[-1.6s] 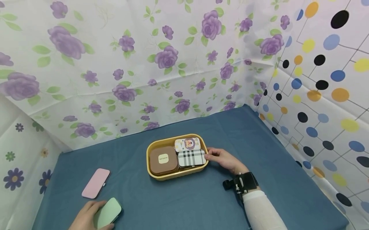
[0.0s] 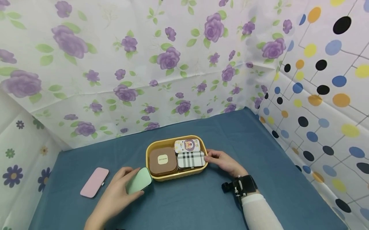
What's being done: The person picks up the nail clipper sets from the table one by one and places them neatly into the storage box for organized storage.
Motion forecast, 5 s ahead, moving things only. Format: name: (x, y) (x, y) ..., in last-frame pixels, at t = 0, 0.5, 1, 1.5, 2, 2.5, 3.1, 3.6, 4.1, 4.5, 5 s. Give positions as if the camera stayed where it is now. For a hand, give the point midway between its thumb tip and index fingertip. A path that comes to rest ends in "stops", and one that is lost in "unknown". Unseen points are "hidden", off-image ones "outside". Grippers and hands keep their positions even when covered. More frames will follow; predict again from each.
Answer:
mint green nail clipper case: (137, 181) (146, 167) (152, 158) (155, 150) (161, 148) stops
left hand: (142, 177) (148, 164) (154, 154) (157, 149) (164, 146) (164, 146) (165, 146) (166, 146) (166, 146) (165, 147) (161, 148)

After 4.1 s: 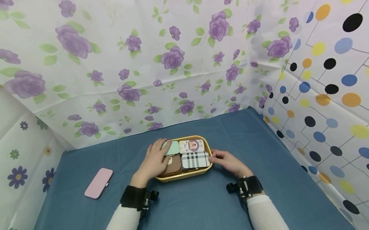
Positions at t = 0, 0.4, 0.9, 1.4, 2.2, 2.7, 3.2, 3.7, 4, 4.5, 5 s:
pink nail clipper case: (99, 183) (99, 183) (99, 183) (99, 183) (99, 183) (100, 182) (100, 181) (106, 179) (120, 171) (152, 162) hidden
left hand: (169, 147) (169, 147) (165, 149) (135, 160) (103, 179) (103, 176) (103, 175) (109, 173) (123, 166) (155, 158) unknown

